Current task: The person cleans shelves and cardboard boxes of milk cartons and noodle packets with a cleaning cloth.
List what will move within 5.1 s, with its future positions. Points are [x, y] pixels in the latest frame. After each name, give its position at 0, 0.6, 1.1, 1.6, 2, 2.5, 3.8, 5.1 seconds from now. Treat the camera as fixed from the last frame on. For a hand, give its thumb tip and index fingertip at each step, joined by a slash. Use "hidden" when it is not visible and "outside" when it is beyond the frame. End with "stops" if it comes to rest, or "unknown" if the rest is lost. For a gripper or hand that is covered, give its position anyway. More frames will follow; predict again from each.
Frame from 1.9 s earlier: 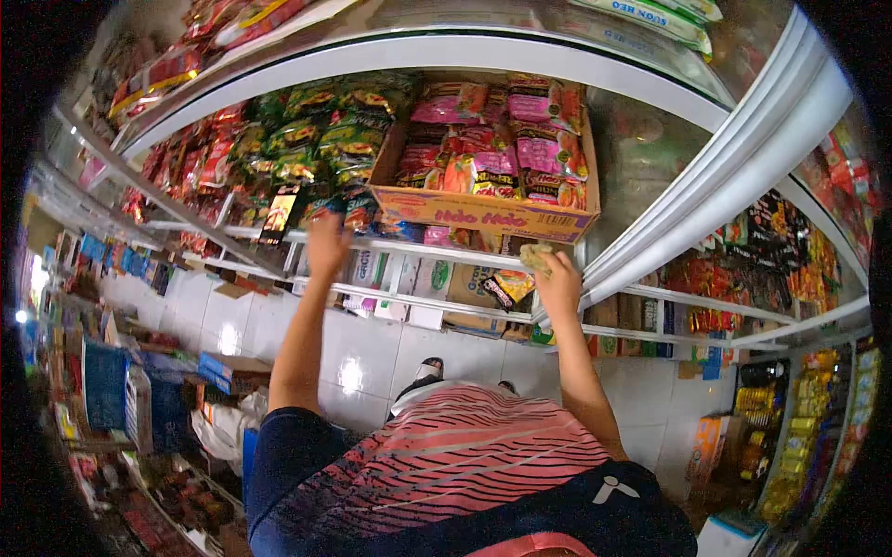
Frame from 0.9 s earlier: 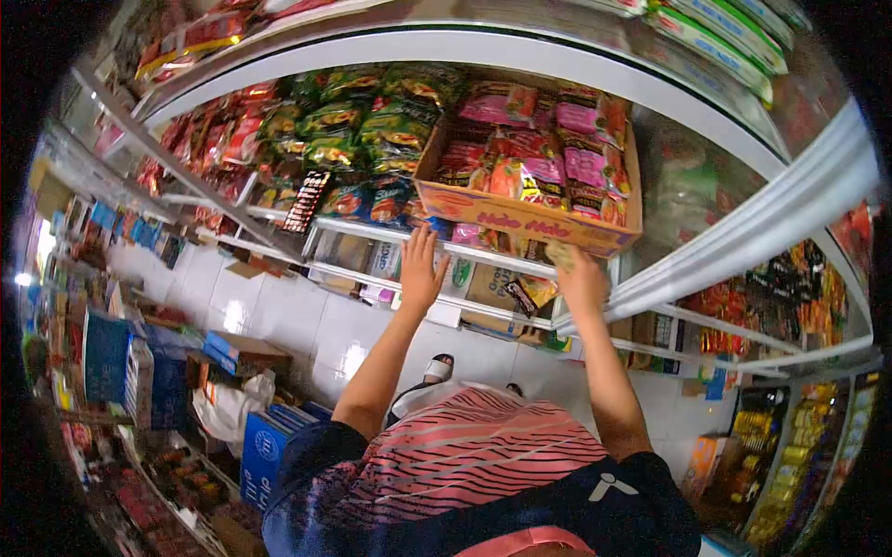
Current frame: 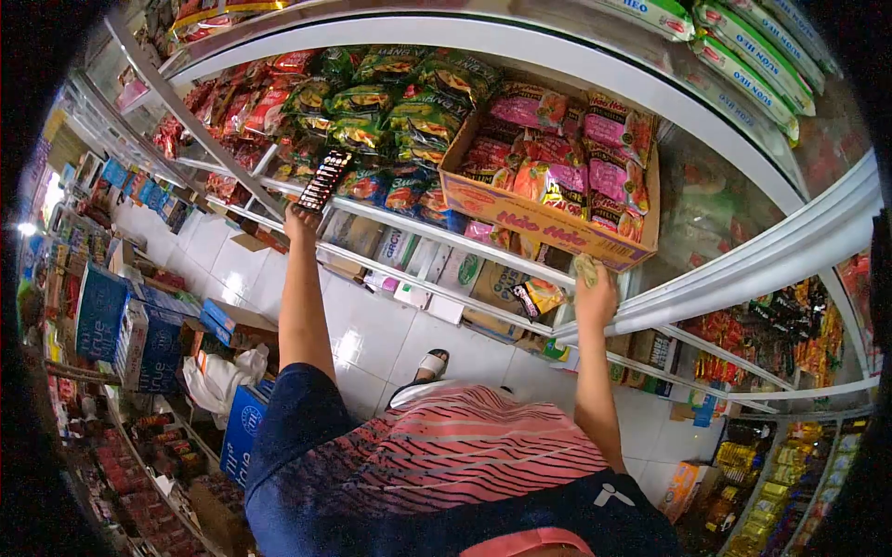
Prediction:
yellow-green cleaning cloth: [585, 269] [586, 270] [545, 254] [507, 238] [466, 224] [567, 326] [536, 249] [580, 284]
left hand: [288, 201]/[296, 206] [294, 197]/[301, 197] [462, 246]/[456, 216] [466, 248]/[456, 215] [460, 248]/[453, 216] [354, 168]/[326, 156] [535, 270]/[533, 253] [354, 175]/[333, 164]
right hand: [582, 277]/[594, 264] [583, 275]/[597, 264] [545, 265]/[548, 246] [512, 252]/[513, 231] [462, 241]/[466, 225] [563, 336]/[573, 322] [571, 297]/[586, 270] [577, 297]/[594, 284]

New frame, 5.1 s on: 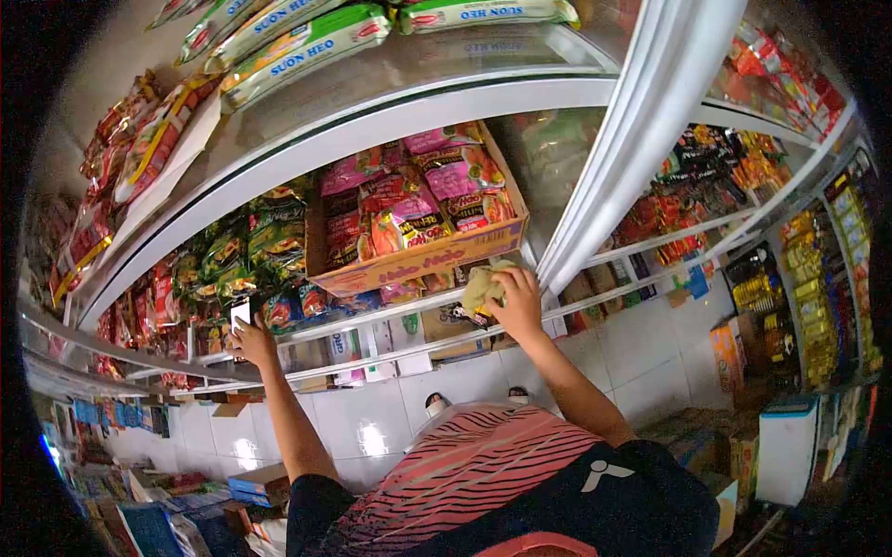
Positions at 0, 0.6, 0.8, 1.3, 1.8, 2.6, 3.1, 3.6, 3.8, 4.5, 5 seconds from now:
yellow-green cleaning cloth: [484, 287] [481, 274] [437, 289] [358, 289] [393, 265] [491, 257] [558, 236] [366, 102] [221, 161] [553, 462] [697, 494]
left hand: [258, 317]/[237, 318] [357, 306]/[330, 290] [366, 312]/[328, 289] [366, 315]/[329, 284] [356, 303]/[336, 281] [364, 315]/[342, 300] [364, 310]/[348, 290] [245, 206]/[213, 163] [239, 212]/[212, 171] outside outside
right hand: [489, 299]/[495, 279] [489, 278]/[486, 261] [445, 289]/[437, 279] [368, 313]/[363, 308] [405, 289]/[400, 285] [499, 268]/[485, 263] [578, 251]/[569, 245] [360, 89]/[362, 62] [233, 200]/[212, 152] [551, 471]/[554, 451] [689, 501]/[702, 490]

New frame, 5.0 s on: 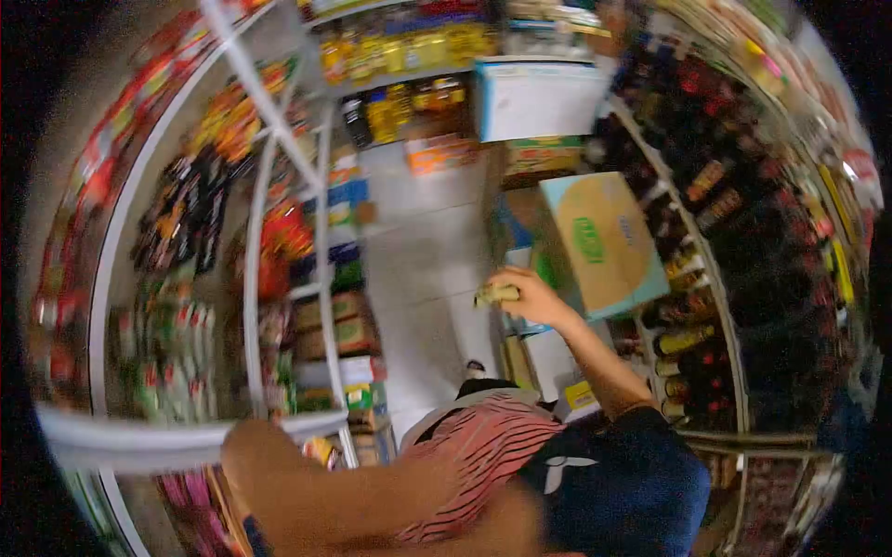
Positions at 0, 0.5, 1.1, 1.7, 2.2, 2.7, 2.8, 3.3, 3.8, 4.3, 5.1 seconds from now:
yellow-green cleaning cloth: [496, 294] [596, 230] [611, 241] [642, 229] [664, 293] [643, 242] [657, 282] [618, 196] [647, 225] [639, 289] [594, 265]
left hand: [492, 512]/[506, 498] [712, 406]/[703, 404] [609, 256]/[619, 241] [648, 241]/[650, 237] [663, 298]/[671, 292] [642, 248]/[647, 247] [652, 286]/[662, 283] [622, 210]/[625, 199] [652, 239]/[651, 240] [635, 294]/[644, 290] [585, 271]/[601, 270]
right hand: [503, 304]/[492, 287] [603, 236]/[613, 224] [632, 289]/[648, 292] [637, 287]/[652, 296] [642, 312]/[643, 323] [637, 314]/[625, 324] [638, 312]/[625, 321] [638, 310]/[623, 318] [637, 310]/[624, 318] [640, 318]/[631, 325] [632, 330]/[620, 343]

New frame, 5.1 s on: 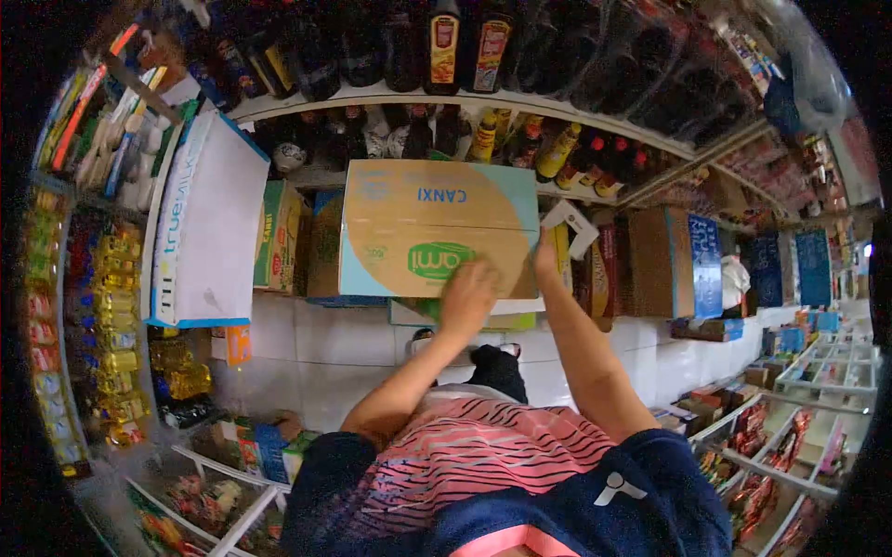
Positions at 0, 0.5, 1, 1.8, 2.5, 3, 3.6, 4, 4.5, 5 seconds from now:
yellow-green cleaning cloth: [478, 273] [345, 256] [357, 174] [452, 309] [582, 276] [532, 240] [530, 228] [529, 220] [494, 312] [528, 469]
left hand: [483, 289]/[488, 267] [337, 258]/[347, 255] [354, 178]/[355, 172] [441, 279]/[460, 275] [567, 255]/[553, 243] [490, 179]/[468, 169] [500, 175]/[481, 167] [479, 180]/[460, 168] [503, 175]/[488, 161] [480, 187]/[476, 167]
right hand: [543, 229]/[541, 239] [452, 240]/[460, 212] [450, 241]/[459, 213] [457, 242]/[470, 217] [581, 277]/[590, 269] [530, 247]/[533, 235] [531, 234]/[529, 230] [530, 221]/[521, 213] [506, 297]/[498, 292] [530, 468]/[530, 468]

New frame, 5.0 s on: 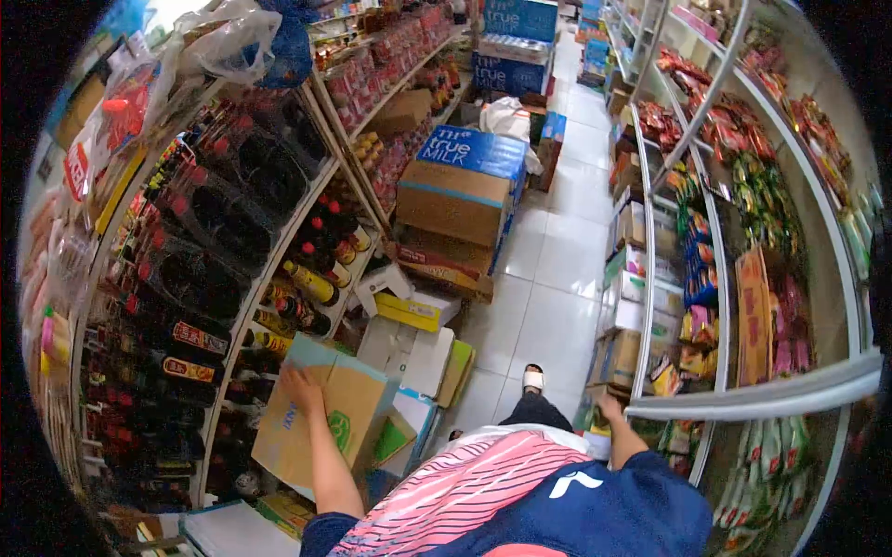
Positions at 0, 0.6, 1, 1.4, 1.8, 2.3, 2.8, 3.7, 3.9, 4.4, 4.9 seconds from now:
yellow-green cleaning cloth: [596, 401] [611, 311] [565, 252] [524, 156] [514, 164] [496, 132] [474, 137] [419, 160] [422, 161] [421, 160] [434, 163]
left hand: [303, 373]/[289, 368] [524, 305]/[518, 302] [475, 303]/[474, 310] [520, 155]/[521, 163] [504, 174]/[509, 170] [499, 174]/[482, 173] [509, 181]/[485, 176] [502, 178]/[470, 172] stops
right hand: [595, 400]/[597, 397] [605, 299]/[603, 304] [560, 248]/[555, 249] [523, 143]/[518, 147] [519, 156]/[500, 151] [497, 134]/[492, 126] [476, 142]/[467, 136] [427, 165]/[417, 163] [431, 160]/[422, 160] [431, 159]/[421, 157] [441, 160]/[431, 160]

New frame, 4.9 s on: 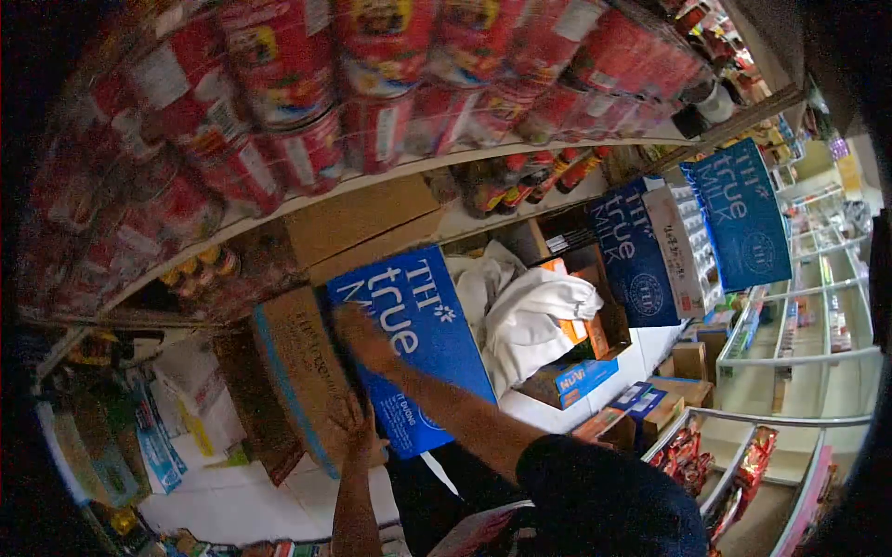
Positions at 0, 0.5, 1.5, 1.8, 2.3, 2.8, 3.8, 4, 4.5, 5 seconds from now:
yellow-green cleaning cloth: [344, 319] [444, 303] [461, 389] [427, 412] [465, 401] [492, 409] [487, 382] [459, 322] [479, 394] [413, 340]
left hand: [393, 443]/[368, 396] [386, 439]/[366, 400] [384, 437]/[368, 403] [383, 436]/[367, 399] [382, 433]/[370, 400] [383, 435]/[371, 396] [480, 397]/[494, 375] [455, 341]/[463, 322] [479, 405]/[481, 389] [429, 352]/[422, 339]
right hand: [357, 326]/[349, 306] [427, 317]/[435, 295] [455, 404]/[452, 384] [431, 431]/[425, 412] [455, 416]/[457, 399] [490, 419]/[494, 399] [494, 379]/[494, 379] [498, 377]/[492, 388] stops

